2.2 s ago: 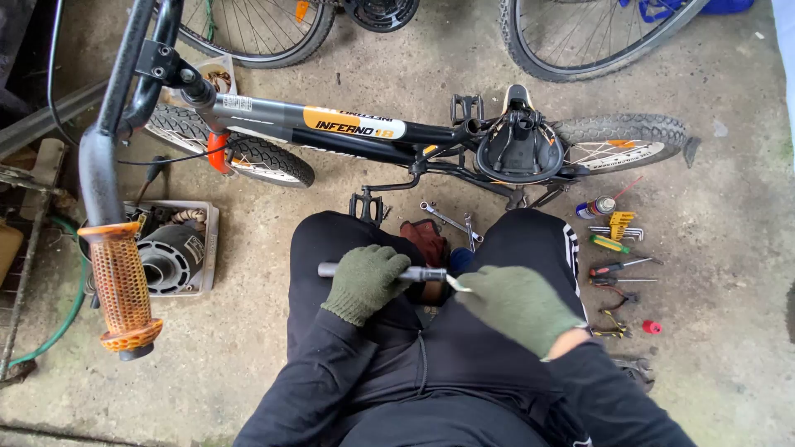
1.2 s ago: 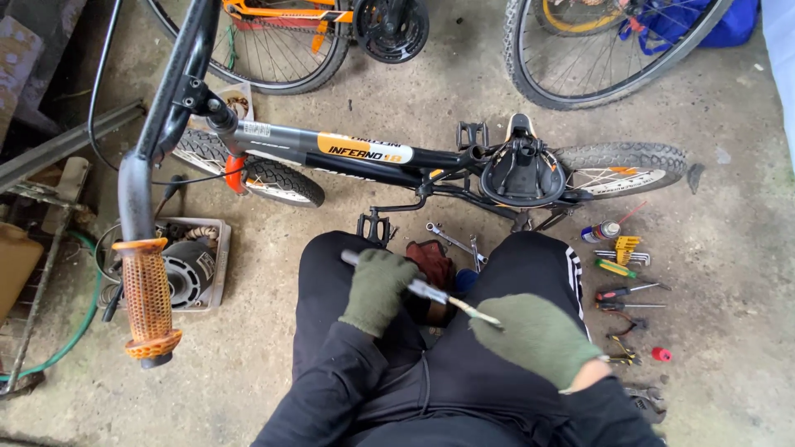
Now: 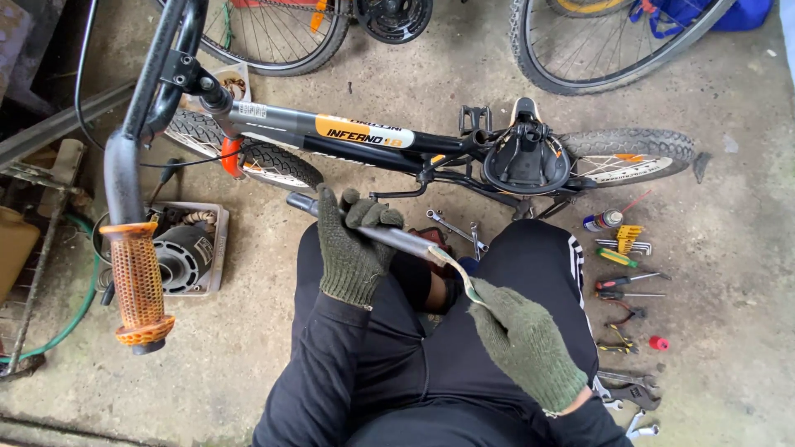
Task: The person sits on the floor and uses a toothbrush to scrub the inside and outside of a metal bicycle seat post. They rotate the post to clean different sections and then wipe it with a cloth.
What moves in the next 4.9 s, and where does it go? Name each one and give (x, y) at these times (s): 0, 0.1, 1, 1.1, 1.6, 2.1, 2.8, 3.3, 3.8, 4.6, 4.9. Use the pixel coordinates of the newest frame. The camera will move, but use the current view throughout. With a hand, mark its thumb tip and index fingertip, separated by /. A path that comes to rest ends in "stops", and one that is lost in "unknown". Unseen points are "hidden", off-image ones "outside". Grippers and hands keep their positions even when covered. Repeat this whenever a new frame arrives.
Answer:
dark metal seat post: (363, 227) (363, 228) (372, 237) (350, 228) (368, 238) (341, 225) (355, 232) (346, 239) (345, 236) (361, 241) (352, 234)
green and white toothbrush: (465, 277) (466, 279) (432, 301) (433, 299) (424, 307) (428, 303) (450, 297) (451, 299) (462, 300) stops
left hand: (317, 190)/(340, 200) (312, 193)/(335, 204) (320, 214)/(358, 201) (295, 210)/(328, 194) (328, 212)/(358, 204) (286, 207)/(324, 195) (301, 209)/(344, 213) (286, 212)/(328, 213) (290, 211)/(337, 216) (307, 219)/(350, 223) (286, 213)/(336, 217)
right hand: (477, 314)/(472, 285) (478, 314)/(474, 284) (435, 319)/(432, 306) (445, 328)/(442, 318) (427, 318)/(424, 317) (444, 340)/(425, 322) (464, 316)/(454, 298) (469, 315)/(456, 305) (488, 315)/(473, 308) (480, 317)/(464, 307) (482, 317)/(469, 305)

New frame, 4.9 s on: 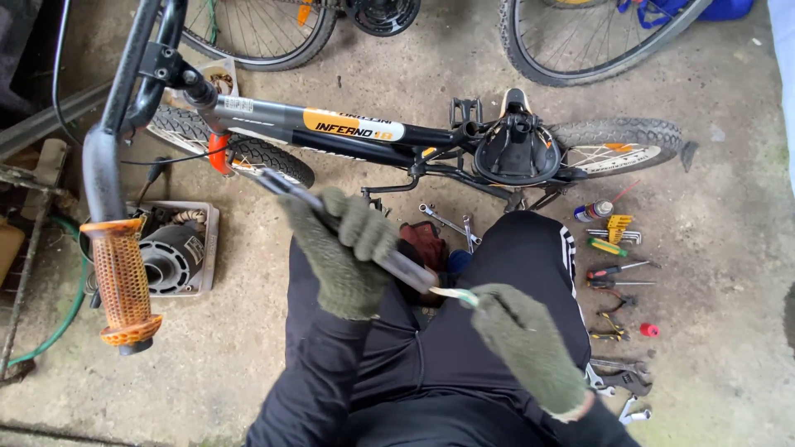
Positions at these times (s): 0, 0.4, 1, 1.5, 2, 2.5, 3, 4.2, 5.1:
dark metal seat post: (348, 231) (366, 240) (354, 236) (341, 236) (357, 242) (330, 233) (355, 240) (359, 246) (341, 236)
green and white toothbrush: (460, 294) (454, 302) (458, 296) (466, 294) (453, 297) (463, 294) (455, 296) (454, 293) (527, 278)
left hand: (280, 210)/(331, 213) (306, 213)/(352, 227) (296, 222)/(343, 227) (289, 218)/(322, 221) (300, 220)/(344, 227) (260, 211)/(310, 221) (290, 214)/(340, 222) (295, 225)/(347, 235) (313, 204)/(323, 164)
right hand: (480, 312)/(467, 301) (469, 310)/(453, 303) (473, 314)/(461, 305) (492, 311)/(479, 302) (467, 306)/(454, 302) (495, 308)/(481, 301) (474, 307)/(463, 300) (473, 301)/(453, 293) (548, 316)/(536, 280)

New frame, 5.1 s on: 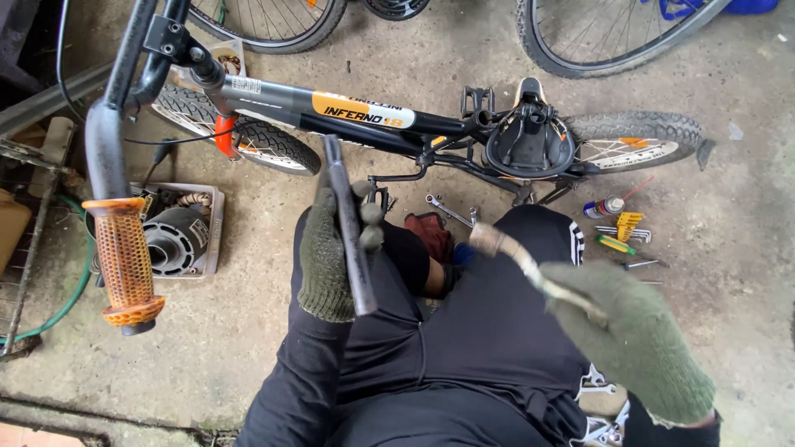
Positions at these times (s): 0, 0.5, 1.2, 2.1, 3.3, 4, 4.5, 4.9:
dark metal seat post: (349, 225) (394, 252) (398, 262) (388, 258) (393, 251) (405, 259) stops
green and white toothbrush: (535, 273) (436, 272) (437, 277) (428, 277) (417, 241) (426, 257) (431, 243) (429, 266)
left hand: (322, 191)/(333, 151) (365, 207)/(391, 186) (356, 220)/(384, 201) (361, 215)/(397, 202) (380, 218)/(393, 213) (398, 230)/(402, 218) (379, 215)/(420, 238) (383, 211)/(412, 214)
right hand: (556, 312)/(545, 275) (455, 298)/(431, 267) (462, 304)/(429, 272) (441, 309)/(429, 283) (421, 252)/(426, 235) (430, 271)/(432, 263) (431, 253)/(430, 246) (436, 279)/(436, 270)

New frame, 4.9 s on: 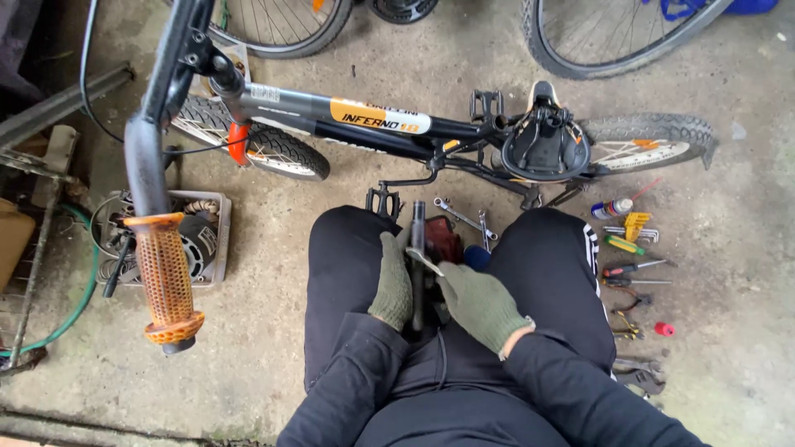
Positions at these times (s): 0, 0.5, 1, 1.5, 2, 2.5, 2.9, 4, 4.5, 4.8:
dark metal seat post: (417, 266) (421, 267) (420, 268) (421, 267) (422, 266) (423, 270) (427, 270) (440, 278) stops
green and white toothbrush: (437, 271) (442, 245) (437, 264) (441, 265) (454, 244) (452, 259) (460, 241) (471, 268) (470, 274) (467, 281)
left hand: (391, 216)/(418, 218) (393, 226)/(418, 229) (395, 220)/(432, 244) (391, 226)/(419, 228) (397, 230)/(429, 226) (404, 234)/(434, 228) (409, 235)/(435, 244) (441, 249)/(449, 235) (446, 254)/(463, 245) (446, 254)/(464, 245)
right hand: (445, 283)/(444, 275) (441, 254)/(441, 245) (441, 279)/(436, 271) (442, 274)/(441, 267) (455, 257)/(458, 241) (457, 272)/(457, 266) (464, 264)/(463, 252) (472, 283)/(472, 265) (469, 303)/(470, 277) (465, 309)/(467, 279)

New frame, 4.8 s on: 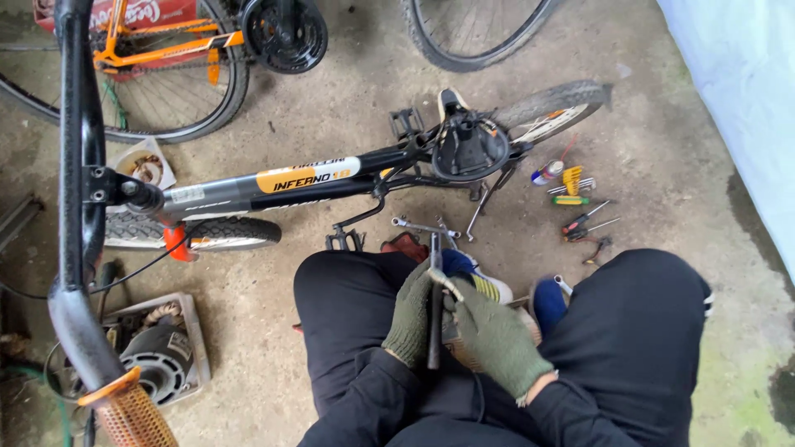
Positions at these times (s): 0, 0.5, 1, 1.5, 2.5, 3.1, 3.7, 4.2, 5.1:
dark metal seat post: (436, 300) (434, 307) (444, 319) (448, 304) (440, 283) (445, 258) (443, 251) (444, 259) (452, 257)
green and white toothbrush: (457, 293) (472, 284) (537, 270) (536, 273) (480, 265) (468, 244) (466, 235) (469, 243) (477, 228)
left hand: (430, 277)/(444, 261) (426, 277)/(440, 262) (439, 288)/(456, 272) (441, 269)/(462, 262) (432, 253)/(451, 244) (435, 220)/(454, 235) (420, 219)/(451, 226) (421, 219)/(455, 227) (452, 223)/(464, 227)
right hand: (463, 321)/(456, 292) (480, 316)/(475, 287) (534, 298)/(534, 270) (528, 299)/(530, 277) (483, 284)/(474, 259) (473, 254)/(467, 239) (474, 250)/(467, 234) (475, 253)/(467, 246) (484, 235)/(475, 224)

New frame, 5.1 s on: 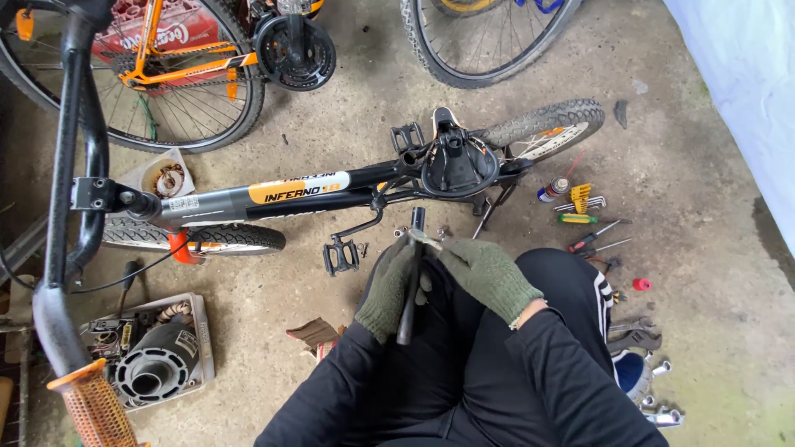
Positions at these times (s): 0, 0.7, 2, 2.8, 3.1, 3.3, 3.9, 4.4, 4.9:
green and white toothbrush: (440, 246) (442, 244) (440, 243) (427, 263) (432, 265) (440, 247) (437, 276) (442, 235) (437, 282)
left hand: (410, 241)/(426, 245) (392, 238)/(413, 229) (400, 238)/(427, 238) (381, 234)/(424, 246) (389, 237)/(422, 249) (386, 242)/(423, 255) (390, 231)/(426, 248) (400, 237)/(422, 231) (404, 233)/(427, 242)
right hand: (445, 254)/(439, 242) (447, 251)/(441, 241) (449, 267)/(441, 252) (434, 275)/(426, 266) (440, 274)/(431, 265) (445, 258)/(440, 250) (445, 285)/(437, 277) (447, 247)/(439, 241) (442, 291)/(434, 280)

